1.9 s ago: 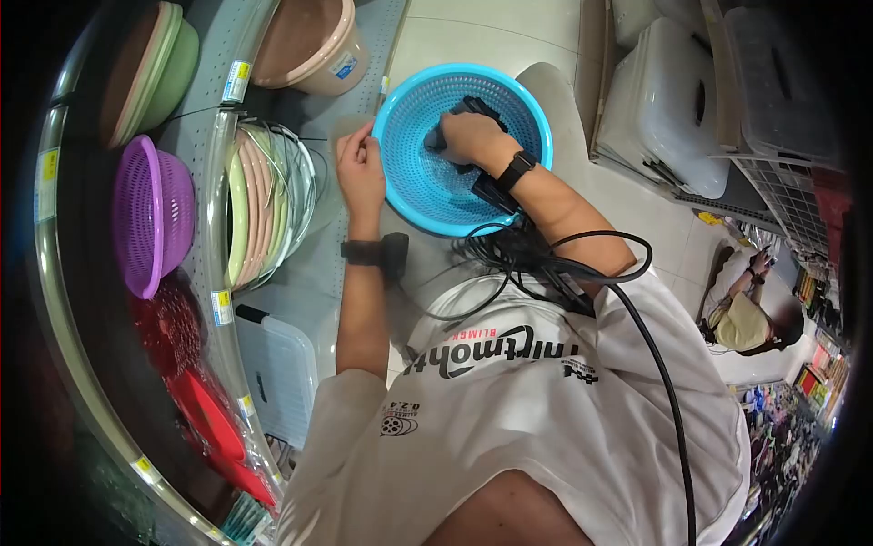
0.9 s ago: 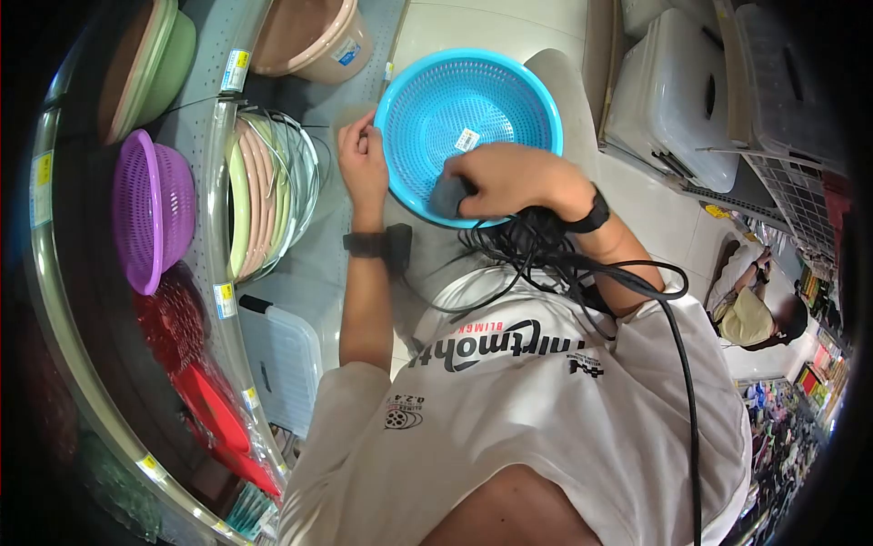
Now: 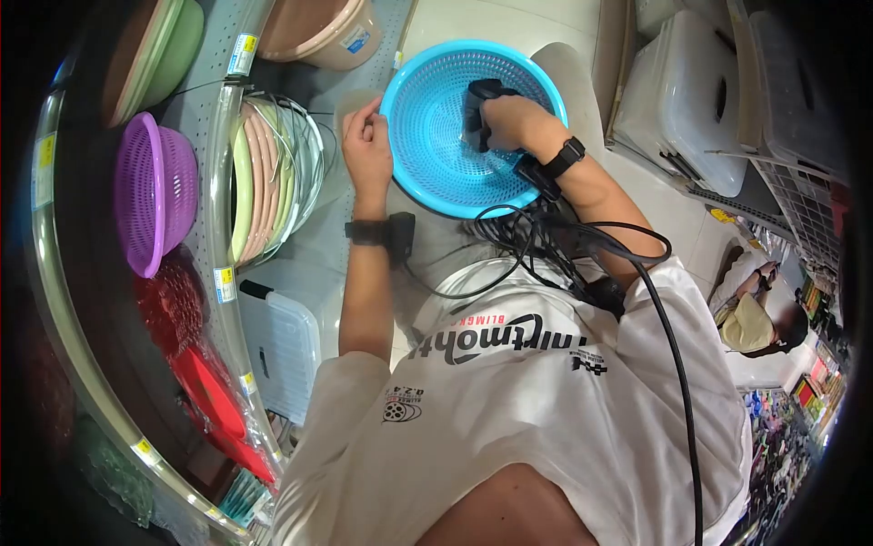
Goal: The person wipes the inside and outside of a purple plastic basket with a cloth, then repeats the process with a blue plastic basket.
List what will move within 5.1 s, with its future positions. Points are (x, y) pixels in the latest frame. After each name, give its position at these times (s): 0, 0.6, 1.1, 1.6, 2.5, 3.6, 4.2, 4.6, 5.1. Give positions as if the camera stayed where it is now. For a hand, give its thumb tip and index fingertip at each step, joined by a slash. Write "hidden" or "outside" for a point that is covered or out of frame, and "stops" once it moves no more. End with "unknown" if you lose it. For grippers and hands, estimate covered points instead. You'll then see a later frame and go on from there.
dark gray cloth: (482, 112) (439, 177) (481, 55) (433, 183) (457, 112) (481, 121) (453, 122) (508, 24) (501, 46)
right hand: (498, 141)/(495, 129) (447, 184)/(440, 169) (472, 78)/(469, 54) (442, 199)/(442, 189) (477, 130)/(478, 103) (458, 153)/(458, 118) (477, 109)/(473, 86) (513, 69)/(504, 40) (509, 76)/(507, 54)

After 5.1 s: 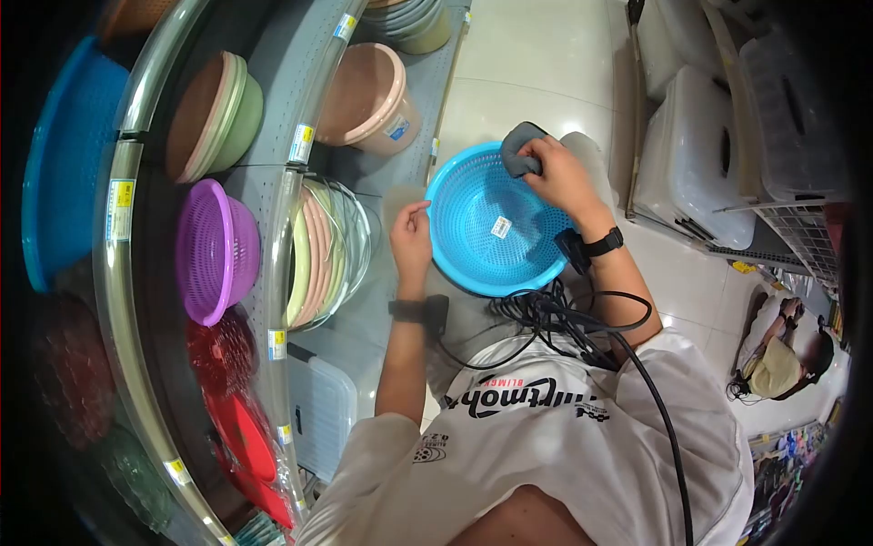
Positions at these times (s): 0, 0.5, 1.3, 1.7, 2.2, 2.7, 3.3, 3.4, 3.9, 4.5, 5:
dark gray cloth: (521, 147) (537, 156) (547, 185) (509, 263) (477, 266) (475, 247) (522, 192) (528, 149) (546, 143) (560, 131) (537, 134)
left hand: (422, 210)/(428, 204) (421, 210)/(428, 205) (421, 211)/(428, 206) (419, 216)/(425, 212) (419, 215)/(423, 209) (418, 214)/(421, 207) (421, 213)/(422, 203) (424, 211)/(423, 201) (435, 215)/(423, 196) (432, 234)/(411, 212) (435, 242)/(414, 225)
right hand: (529, 175)/(526, 155) (545, 182)/(543, 169) (546, 221)/(552, 206) (515, 280)/(521, 265) (483, 275)/(475, 261) (482, 258)/(477, 242) (541, 180)/(526, 172) (551, 148)/(536, 140) (570, 128)/(553, 124) (585, 122)/(563, 115) (547, 139)/(538, 128)

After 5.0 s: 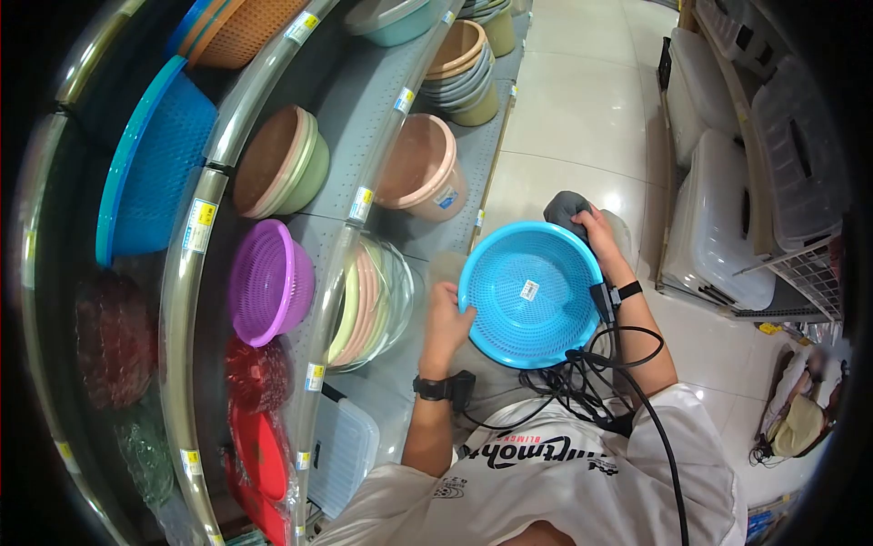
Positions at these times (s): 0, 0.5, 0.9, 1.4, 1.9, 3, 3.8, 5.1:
small blue plastic basket: (531, 295) (529, 297) (529, 296) (528, 297) (527, 298) (499, 286) (500, 284) (478, 271)
purple plastic basket: hidden hidden hidden hidden hidden hidden (568, 298) (523, 278)
dark gray cloth: (566, 212) (561, 212) (562, 211) (560, 212) (559, 212) (570, 245) (571, 253) (564, 261)
left hand: (470, 305)/(453, 288) (472, 311)/(454, 301) (473, 315)/(453, 306) (468, 315)/(454, 306) (467, 315)/(453, 310) (440, 303)/(425, 289) (526, 373)/(535, 332) (490, 338)/(491, 316)
right hand: (574, 216)/(567, 205) (566, 218)/(559, 207) (565, 218)/(559, 208) (564, 218)/(558, 208) (564, 218)/(558, 210) (554, 235)/(544, 226) (549, 237)/(541, 231) (545, 236)/(540, 239)

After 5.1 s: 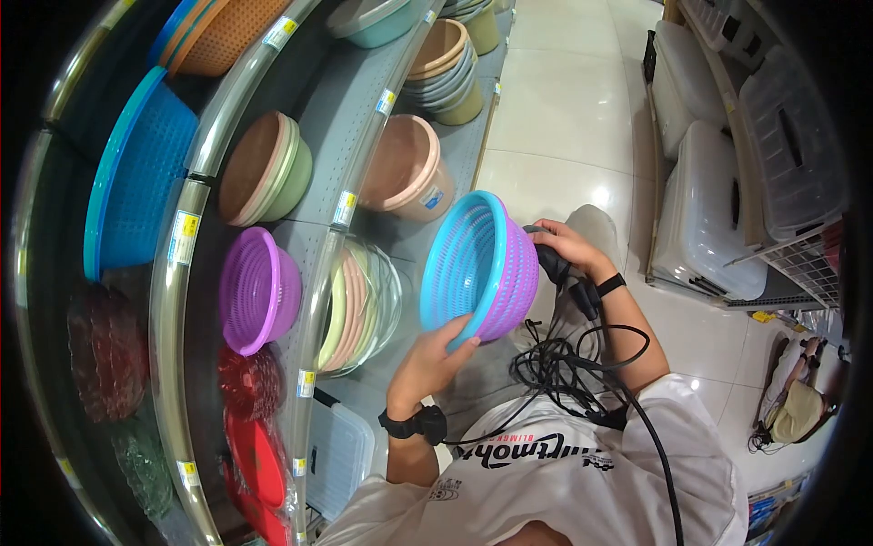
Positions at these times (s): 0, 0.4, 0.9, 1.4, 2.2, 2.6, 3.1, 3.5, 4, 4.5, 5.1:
small blue plastic basket: (464, 272) (455, 265) (457, 219) (482, 218) (481, 220) (486, 224) (495, 225) (501, 244) (496, 244) (405, 227) (305, 228)
purple plastic basket: (509, 277) (498, 267) (498, 219) hidden hidden (515, 259) (528, 254) (533, 261) (524, 260) (507, 259) (507, 260)
dark gray cloth: (551, 258) (548, 257) (536, 277) (543, 274) (545, 279) (542, 277) (546, 277) (548, 289) (544, 293) stops
left hand: (477, 340)/(477, 317) (466, 329)/(462, 304) (493, 272)/(488, 254) (518, 266)/(513, 250) (510, 274)/(506, 258) (512, 268)/(508, 254) (516, 263)/(510, 251) (518, 276)/(510, 265) (478, 262)/(471, 256) (416, 282)/(414, 270) (324, 319)/(320, 285)
right hand: (531, 234)/(526, 236) (528, 239)/(522, 234) (527, 250)/(517, 255) (531, 246)/(524, 250) (527, 255)/(521, 256) (529, 250)/(523, 251) (535, 244)/(528, 246) (531, 259)/(530, 262) (526, 265)/(533, 269) stops

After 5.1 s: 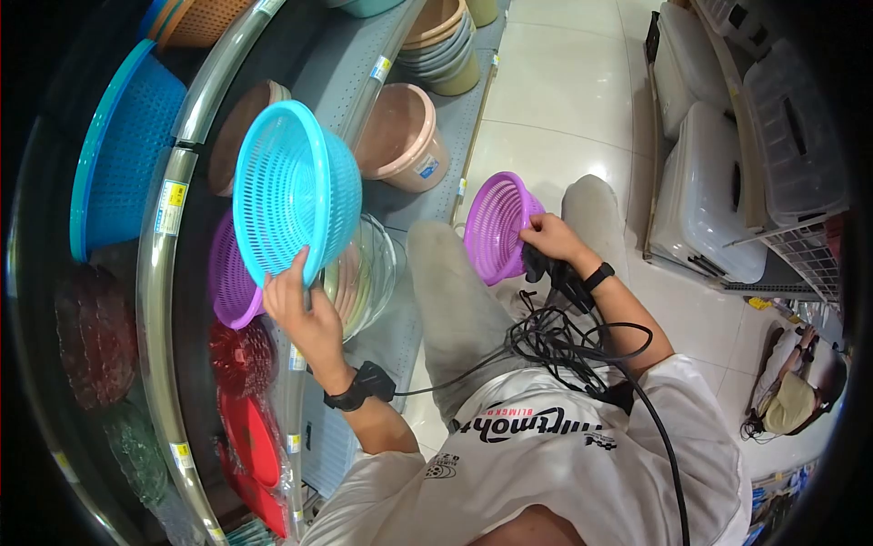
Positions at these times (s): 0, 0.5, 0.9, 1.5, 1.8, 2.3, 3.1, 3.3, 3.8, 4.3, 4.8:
small blue plastic basket: (296, 194) (233, 234) (215, 262) (233, 261) stops
purple plastic basket: (505, 228) (505, 228) (506, 227) (500, 214) (501, 182) (474, 197) (469, 200) (493, 218) (516, 236) stops
dark gray cloth: (539, 263) (538, 262) (538, 263) (546, 250) (557, 238) (548, 245) (614, 183) (578, 152) (495, 233) (517, 237) (506, 255)
left hand: (314, 286)/(310, 250) (262, 312)/(252, 278) (238, 306)/(214, 283) (419, 241)/(415, 230) (432, 222)/(423, 215) (402, 216)/(434, 209) (407, 244)/(428, 226) (427, 254)/(445, 238) (463, 269)/(464, 243) stops
right hand: (522, 232)/(533, 240) (522, 232)/(532, 239) (520, 231)/(531, 239) (532, 214)/(535, 222) (570, 187)/(558, 188) (546, 203)/(534, 209) (646, 141)/(632, 143) (552, 169)/(557, 154) (498, 249)/(492, 220) (519, 264)/(516, 233) (520, 283)/(508, 271)

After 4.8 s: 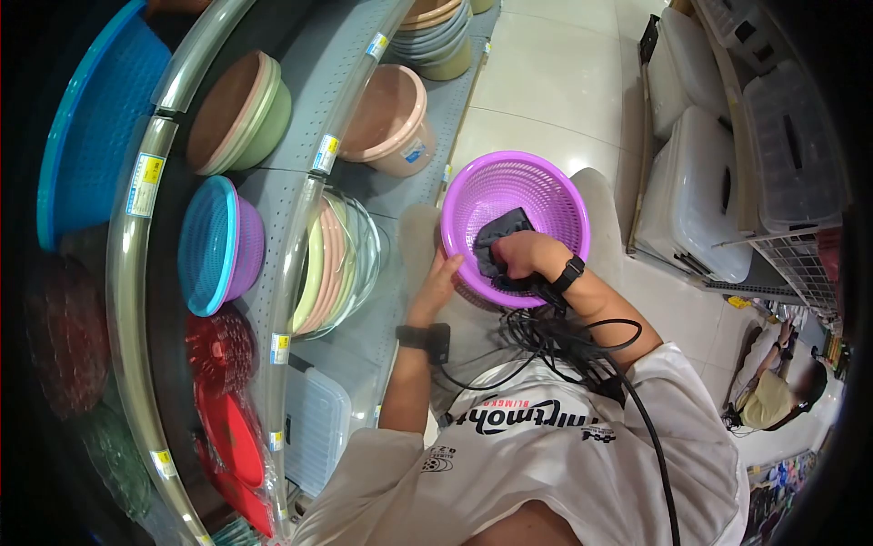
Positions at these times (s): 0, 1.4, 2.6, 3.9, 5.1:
purple plastic basket: (514, 228) (514, 229) (513, 230) (515, 238) (515, 246)
dark gray cloth: (501, 244) (490, 241) (514, 261) (550, 149) (571, 199)
left hand: (456, 254)/(457, 229) (463, 255)/(464, 235) (461, 252)/(461, 231) (461, 275)/(452, 237) (457, 272)/(455, 237)
right hand: (514, 273)/(502, 261) (484, 249)/(477, 231) (519, 275)/(528, 263) (541, 184)/(552, 135) (564, 212)/(576, 186)

